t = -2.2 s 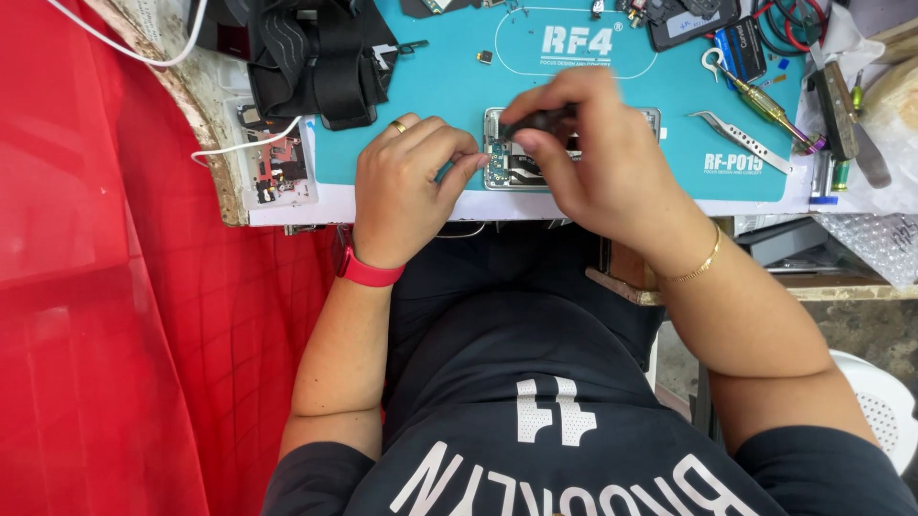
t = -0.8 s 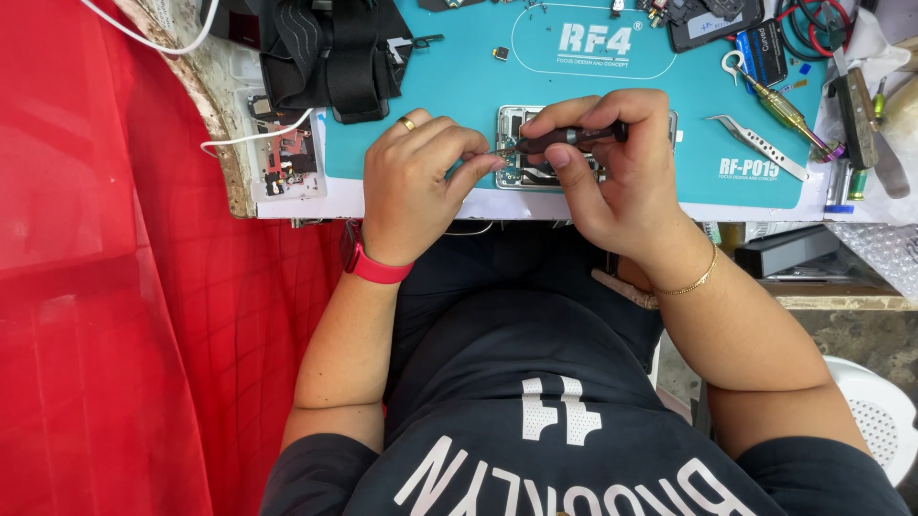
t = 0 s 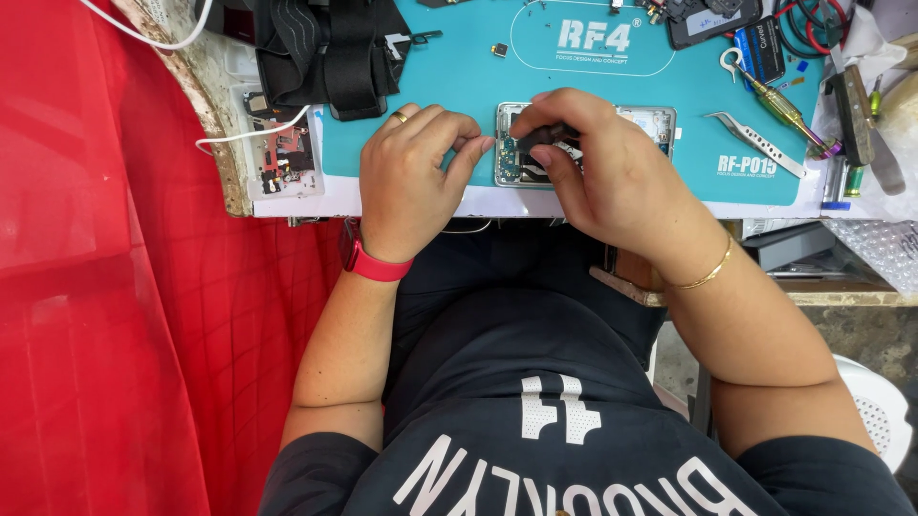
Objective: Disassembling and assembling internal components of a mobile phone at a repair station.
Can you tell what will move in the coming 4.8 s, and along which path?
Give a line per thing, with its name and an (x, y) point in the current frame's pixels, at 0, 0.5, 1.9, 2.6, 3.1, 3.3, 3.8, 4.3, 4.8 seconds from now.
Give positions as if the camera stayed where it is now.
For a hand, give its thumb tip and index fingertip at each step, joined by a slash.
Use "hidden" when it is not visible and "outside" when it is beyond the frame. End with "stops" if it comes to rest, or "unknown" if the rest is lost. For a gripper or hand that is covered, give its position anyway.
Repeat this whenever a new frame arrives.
dark precision screwdriver: (542, 138) (531, 120) (526, 137) (573, 124) stops
left hand: (492, 133)/(473, 145) (502, 144)/(478, 155) (501, 144)/(481, 151) (502, 155)/(481, 158) (501, 153)/(482, 158) (502, 154)/(482, 159) (504, 156)/(484, 156) (502, 147)/(495, 152) (505, 147)/(495, 152)
right hand: (545, 150)/(532, 118) (503, 152)/(522, 108) (517, 145)/(518, 125) (560, 137)/(595, 114) (555, 142)/(588, 119) (555, 142)/(587, 120) (558, 142)/(590, 121) stops

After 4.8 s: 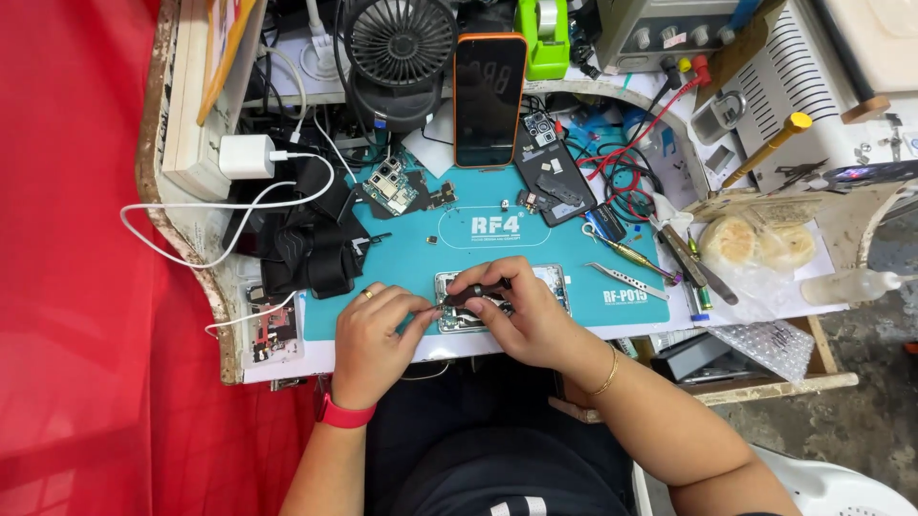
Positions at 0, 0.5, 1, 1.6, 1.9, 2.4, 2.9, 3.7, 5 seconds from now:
dark precision screwdriver: (475, 291) (475, 290) (475, 293) (473, 292) (482, 287) (472, 304) (447, 317) (450, 313) hidden
left hand: (436, 308)/(430, 312) (435, 305)/(428, 311) (433, 307)/(426, 312) (430, 306)/(425, 312) (428, 307)/(429, 293) (430, 317)/(433, 287) (430, 311)/(434, 281) stops
right hand: (471, 299)/(484, 286) (471, 299)/(486, 283) (471, 298)/(486, 285) (466, 300)/(483, 290) (476, 298)/(490, 273) (460, 315)/(458, 278) (446, 325)/(437, 306) (464, 309)/(439, 296) (441, 320)/(436, 313)

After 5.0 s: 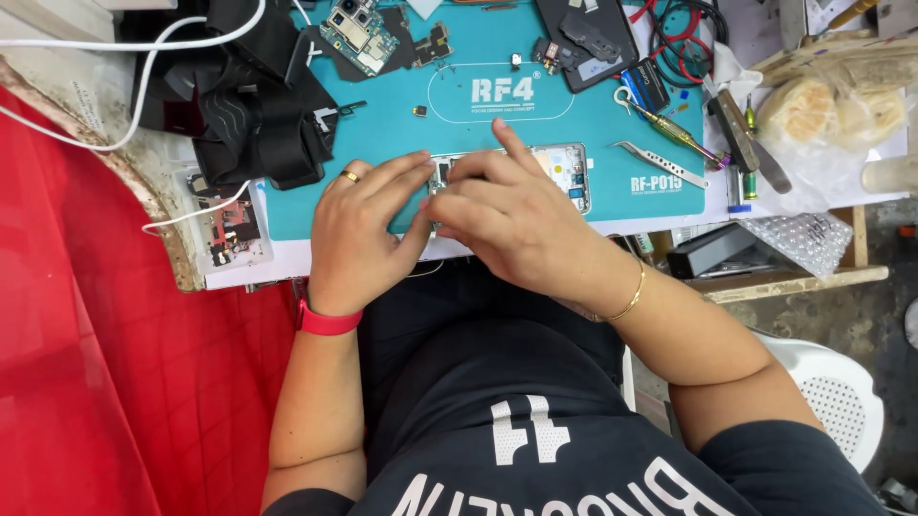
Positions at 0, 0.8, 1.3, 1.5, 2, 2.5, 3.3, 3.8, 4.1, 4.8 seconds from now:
left hand: (426, 200)/(435, 167) (427, 197)/(434, 169) (470, 227)/(469, 172) (468, 226)/(464, 168) (389, 184)/(396, 143) (392, 187)/(399, 146) (455, 225)/(431, 165) stops
right hand: (438, 218)/(431, 210) (747, 165)/(745, 102) (744, 145)/(755, 105) (735, 149)/(758, 110) (499, 100)/(490, 92) (519, 103)/(519, 102) (455, 120)/(451, 117) (451, 117)/(441, 113) (584, 150)/(576, 156) (584, 199)/(576, 199)

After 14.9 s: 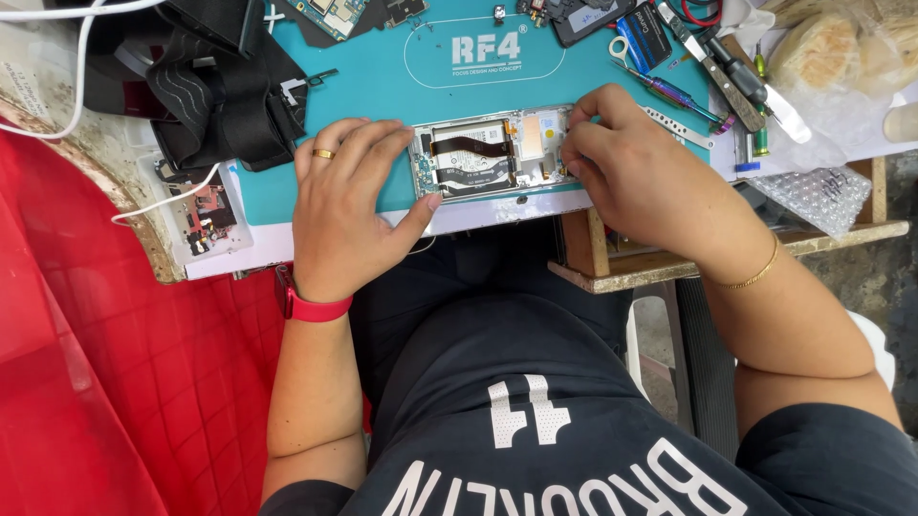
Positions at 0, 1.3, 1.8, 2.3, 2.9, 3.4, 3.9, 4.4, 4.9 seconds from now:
opened silver phone frame: (495, 153) (495, 153) (505, 155) (529, 183) (504, 306) (500, 304) (504, 307) (492, 301) (495, 300)
tiny square phone component: hidden hidden hidden hidden (541, 261) (530, 252) (519, 243) (507, 233) hidden
left hand: (439, 193)/(411, 139) (467, 203)/(435, 122) (495, 202)/(493, 97) (544, 246)/(476, 167) (520, 276)/(501, 223) (515, 274)/(498, 247) (504, 265)/(494, 248) (484, 231)/(480, 214) (496, 235)/(489, 207)
right hand: (575, 158)/(573, 163) (577, 161)/(566, 165) (609, 144)/(609, 113) (589, 169)/(585, 134) (549, 271)/(540, 232) (548, 276)/(543, 237) (537, 264)/(536, 226) (528, 243)/(512, 229) (519, 240)/(511, 234)

